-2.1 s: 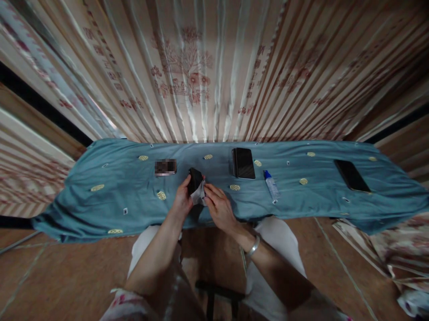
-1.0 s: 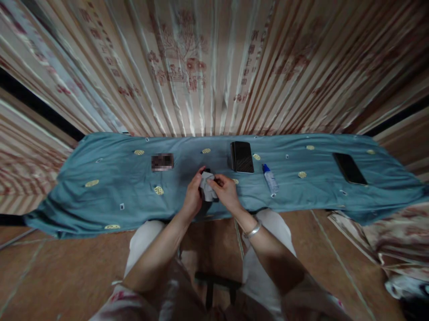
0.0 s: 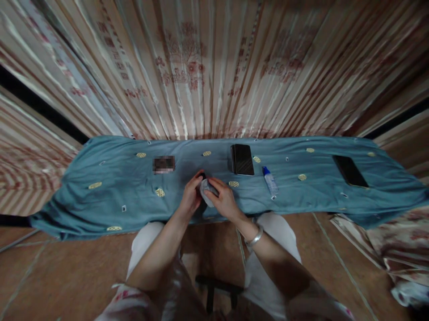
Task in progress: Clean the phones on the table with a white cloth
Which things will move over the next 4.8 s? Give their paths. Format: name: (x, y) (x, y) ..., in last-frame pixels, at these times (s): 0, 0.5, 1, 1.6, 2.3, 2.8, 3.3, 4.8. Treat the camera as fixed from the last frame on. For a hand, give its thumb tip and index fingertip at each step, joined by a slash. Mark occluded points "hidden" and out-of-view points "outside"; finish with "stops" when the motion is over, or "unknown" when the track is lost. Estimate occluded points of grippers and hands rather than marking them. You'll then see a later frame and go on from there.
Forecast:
black flip phone: (200, 188) (200, 179) (202, 187) (195, 180) (211, 194) (203, 183) hidden (205, 183)
white cloth: (206, 192) (199, 190) (205, 194) (202, 191) (216, 184) (211, 188) (211, 187) (209, 180)
left hand: (203, 177)/(204, 171) (197, 171)/(204, 172) (203, 178)/(206, 176) (189, 172)/(194, 167) (209, 180)/(212, 184) (197, 174)/(203, 174) unknown
right hand: (206, 191)/(204, 179) (206, 199)/(194, 187) (209, 194)/(203, 178) (208, 197)/(198, 185) (219, 181)/(211, 176) (213, 183)/(209, 182) (212, 182)/(209, 180) (211, 181)/(209, 167)

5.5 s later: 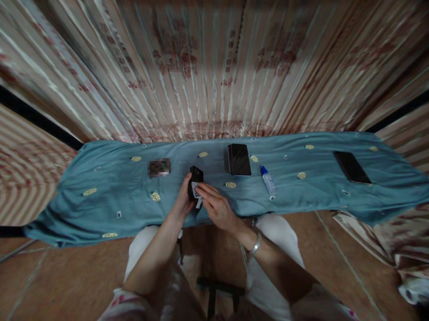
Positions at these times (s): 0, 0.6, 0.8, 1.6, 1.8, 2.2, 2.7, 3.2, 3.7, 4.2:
black flip phone: (195, 180) (207, 196) (209, 193) (203, 188) (203, 183) (198, 182) (204, 190) (204, 190) (212, 191) (206, 186)
white cloth: (197, 193) (210, 181) (214, 180) (211, 205) (211, 204) (210, 204) (212, 188) (212, 192) (220, 185) hidden
left hand: (191, 173)/(194, 179) (212, 187)/(214, 188) (212, 186)/(213, 188) (206, 184)/(199, 176) (208, 187)/(201, 175) (205, 187)/(197, 173) (211, 197)/(206, 181) (213, 196)/(208, 181) (219, 202)/(215, 184) (210, 188)/(203, 173)
right hand: (203, 199)/(192, 187) (215, 183)/(206, 173) (216, 182)/(208, 174) (203, 194)/(203, 201) (206, 197)/(206, 201) (209, 195)/(206, 200) (217, 192)/(206, 179) (218, 193)/(207, 182) (219, 184)/(213, 187) unknown

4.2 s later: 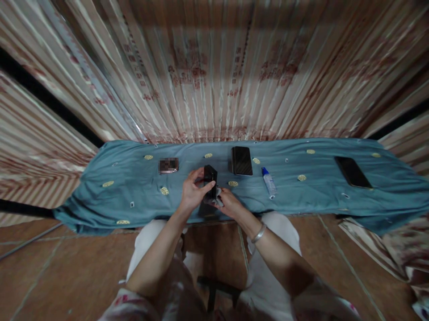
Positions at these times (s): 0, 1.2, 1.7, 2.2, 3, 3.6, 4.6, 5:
black flip phone: (210, 181) (209, 182) (200, 187) (201, 185) (202, 189) (210, 193) (207, 203) (206, 202)
white cloth: hidden (219, 198) (214, 203) (212, 195) (222, 187) (235, 166) (214, 182) (209, 177)
left hand: (214, 182)/(208, 169) (197, 170)/(213, 174) (194, 171)/(204, 180) (196, 173)/(200, 174) (200, 177)/(204, 186) (206, 189)/(213, 198) (203, 194)/(216, 199) (199, 191)/(214, 198)

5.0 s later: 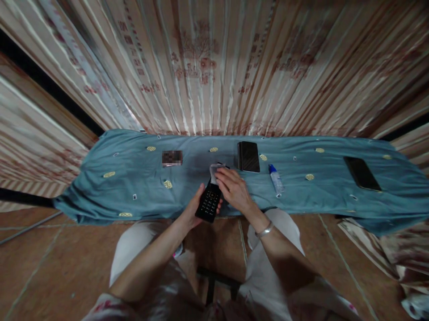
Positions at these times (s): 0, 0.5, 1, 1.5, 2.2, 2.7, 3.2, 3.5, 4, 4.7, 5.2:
black flip phone: (211, 197) (212, 195) (217, 194) (215, 188) (208, 179) (214, 180) (215, 181) (215, 179) (212, 174) (212, 175) (214, 191)
white cloth: (215, 172) (219, 166) (223, 164) (224, 163) (216, 171) (212, 177) (213, 177) (214, 178) (216, 182) (215, 180) (215, 169)
left hand: (204, 186)/(220, 194) (207, 187)/(220, 194) (212, 186)/(223, 196) (206, 179)/(221, 189) (201, 175)/(216, 181) (209, 177)/(217, 184) (211, 174)/(219, 184) (211, 175)/(218, 176) (208, 171)/(215, 176) (205, 171)/(216, 178) (215, 184)/(217, 185)
right hand: (219, 180)/(212, 174) (222, 178)/(212, 170) (224, 171)/(217, 166) (227, 172)/(220, 165) (217, 182)/(208, 177) (216, 180)/(209, 177) (217, 181)/(209, 178) (218, 180)/(210, 176) (217, 180)/(211, 178) (218, 182)/(211, 179) (216, 179)/(207, 171)

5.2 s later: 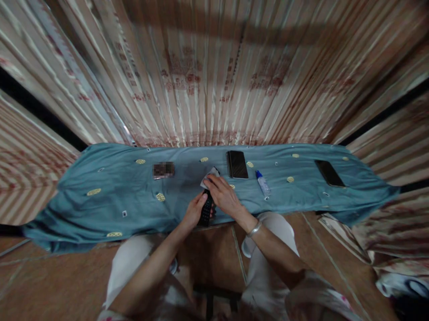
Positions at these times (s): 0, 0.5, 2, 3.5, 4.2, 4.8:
black flip phone: (209, 200) (201, 191) (174, 182) (186, 199) (187, 196) (189, 192)
white cloth: (208, 178) (214, 175) (177, 200) (181, 180) (195, 165) (202, 171)
left hand: (210, 194)/(211, 194) (199, 190)/(203, 189) (167, 180)/(177, 186) (180, 187)/(191, 189) (186, 191)/(191, 195) (183, 190)/(194, 190)
right hand: (210, 189)/(201, 181) (213, 167)/(210, 169) (174, 215)/(164, 209) (184, 182)/(179, 178) (200, 168)/(192, 163) (199, 168)/(198, 164)

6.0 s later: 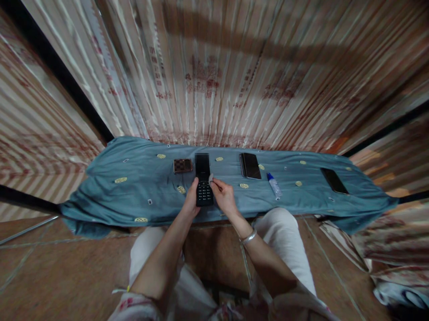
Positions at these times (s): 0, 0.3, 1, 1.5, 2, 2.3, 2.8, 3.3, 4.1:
white cloth: (211, 179) (207, 193) (200, 199) (195, 194) (199, 184) (197, 197) (200, 183) (207, 180) (205, 183)
left hand: (198, 177)/(204, 180) (192, 174)/(203, 175) (188, 180)/(201, 179) (196, 176)/(201, 183) (194, 175)/(205, 180) (187, 175)/(199, 176) (196, 175)/(205, 181) (199, 177)/(208, 179) (200, 176)/(207, 182)
right hand: (211, 183)/(207, 180) (207, 193)/(203, 188) (203, 204)/(196, 198) (199, 197)/(192, 191) (203, 188)/(195, 182) (202, 203)/(192, 195) (204, 185)/(197, 179) (211, 182)/(205, 179) (209, 184)/(202, 182)

